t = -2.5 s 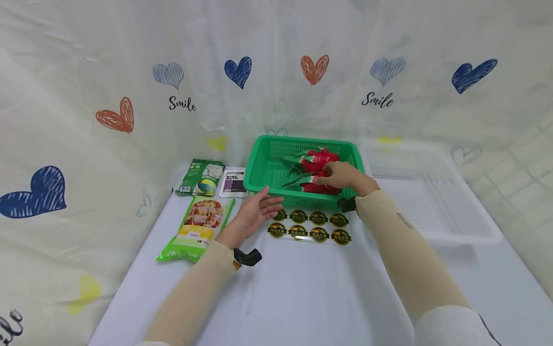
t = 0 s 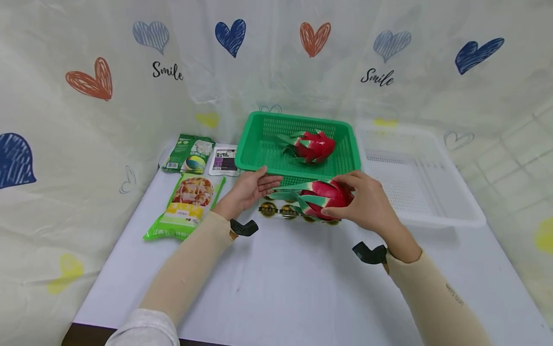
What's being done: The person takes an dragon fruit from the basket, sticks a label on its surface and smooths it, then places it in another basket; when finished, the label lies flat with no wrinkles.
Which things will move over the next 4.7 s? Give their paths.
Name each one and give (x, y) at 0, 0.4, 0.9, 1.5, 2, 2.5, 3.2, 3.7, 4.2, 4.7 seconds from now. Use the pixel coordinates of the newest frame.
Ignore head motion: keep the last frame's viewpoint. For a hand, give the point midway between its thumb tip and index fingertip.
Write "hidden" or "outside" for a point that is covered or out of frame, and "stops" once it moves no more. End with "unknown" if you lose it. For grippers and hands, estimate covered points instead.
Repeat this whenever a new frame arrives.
red dragon fruit: (321, 200) (315, 227) (308, 247) (305, 254) (305, 250) stops
clear sheet of round gold labels: (296, 207) (296, 207) (296, 207) (296, 207) (296, 207) (296, 207) (296, 207) (304, 206) (311, 209) (313, 209)
left hand: (278, 169) (278, 169) (277, 168) (277, 168) (278, 169) (278, 169) (276, 188) (281, 196) (286, 202) (294, 199)
right hand: (336, 197) (327, 224) (319, 243) (315, 251) (312, 238) (317, 225) (340, 218) (332, 212) (322, 204) (312, 206)

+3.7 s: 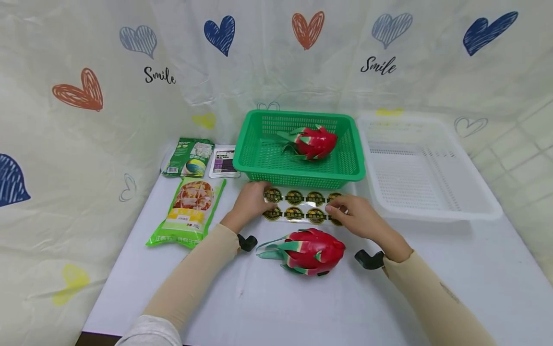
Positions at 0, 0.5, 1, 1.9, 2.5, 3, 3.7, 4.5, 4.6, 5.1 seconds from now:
clear sheet of round gold labels: (305, 207) (312, 209) (315, 208) (319, 211) (320, 214) (319, 215) (308, 206) stops
round gold and black label: (295, 197) (301, 198) (303, 197) (307, 200) (309, 205) (310, 208) (317, 199) (323, 220) (324, 219) (323, 224)
round gold and black label: (273, 195) (278, 198) (282, 197) (286, 201) (288, 203) (285, 204) (275, 194) stops
left hand: (282, 196) (288, 202) (296, 198) (303, 197) (307, 196) (303, 196) (286, 189) (323, 218) (323, 217) (320, 225)
right hand: (334, 211) (323, 203) (314, 206) (311, 199) (312, 203) (317, 204) (327, 196) (328, 206) (330, 205) (339, 228)

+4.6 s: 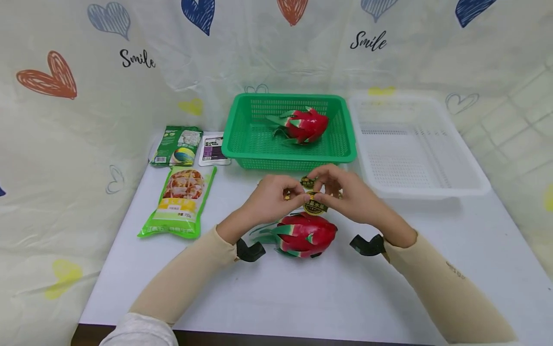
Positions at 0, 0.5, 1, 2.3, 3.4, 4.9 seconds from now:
round gold and black label: (314, 204) (314, 209) (313, 220) (315, 229) (310, 227) (309, 224)
left hand: (314, 202) (312, 210) (310, 221) (308, 223) (308, 235) (329, 164)
right hand: (321, 190) (331, 212) (330, 223) (333, 225) (333, 237) (307, 227)

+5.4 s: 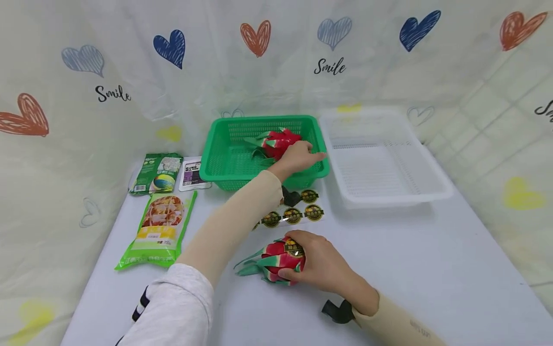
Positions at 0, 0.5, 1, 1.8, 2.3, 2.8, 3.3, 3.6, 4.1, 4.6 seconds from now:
red dragon fruit: (283, 261) (313, 256) (367, 198) (377, 155) (371, 159) stops
round gold and black label: (293, 248) (326, 243) (389, 185) (393, 142) (386, 147) stops
left hand: (327, 151) (335, 157) (336, 160) (334, 158) (335, 160) (335, 159) (334, 157) (333, 151) (295, 168) (251, 181)
right hand: (290, 255) (317, 252) (376, 193) (390, 146) (384, 154) (385, 151) (386, 147) (389, 144) (397, 150) (362, 153)

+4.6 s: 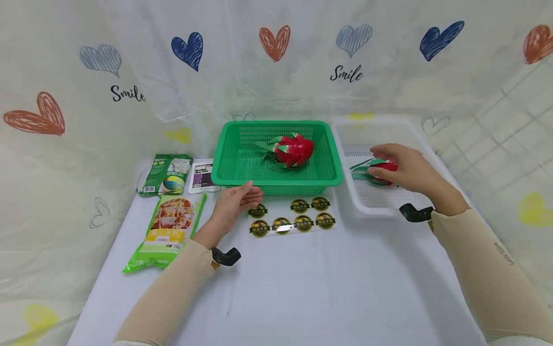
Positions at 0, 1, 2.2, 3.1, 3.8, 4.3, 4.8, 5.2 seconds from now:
red dragon fruit: (292, 151) (291, 152) (294, 149) (308, 162) (311, 206) (306, 247) (301, 261) (300, 262)
right hand: (378, 162) (297, 143) (298, 144) (314, 156) (317, 201) (310, 245) (304, 260) (300, 261)

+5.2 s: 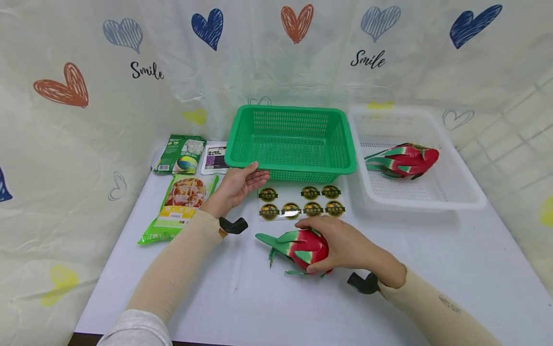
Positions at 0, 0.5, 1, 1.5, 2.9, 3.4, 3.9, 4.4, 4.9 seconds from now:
clear sheet of round gold labels: (301, 201) (301, 201) (301, 201) (301, 202) (309, 205) (312, 207) (308, 204) (310, 210) (310, 210)
round gold and black label: (268, 194) (268, 194) (268, 194) (267, 196) (280, 193) (282, 195) (287, 192) (303, 196) (313, 214)
left hand: (267, 165) (268, 165) (273, 191) (271, 198) (281, 197) (281, 198) (276, 195) (285, 188) (310, 213)
right hand: (308, 249) (315, 242) (327, 221) (320, 202) (290, 188) (291, 191) (297, 188) (315, 191) (324, 208)

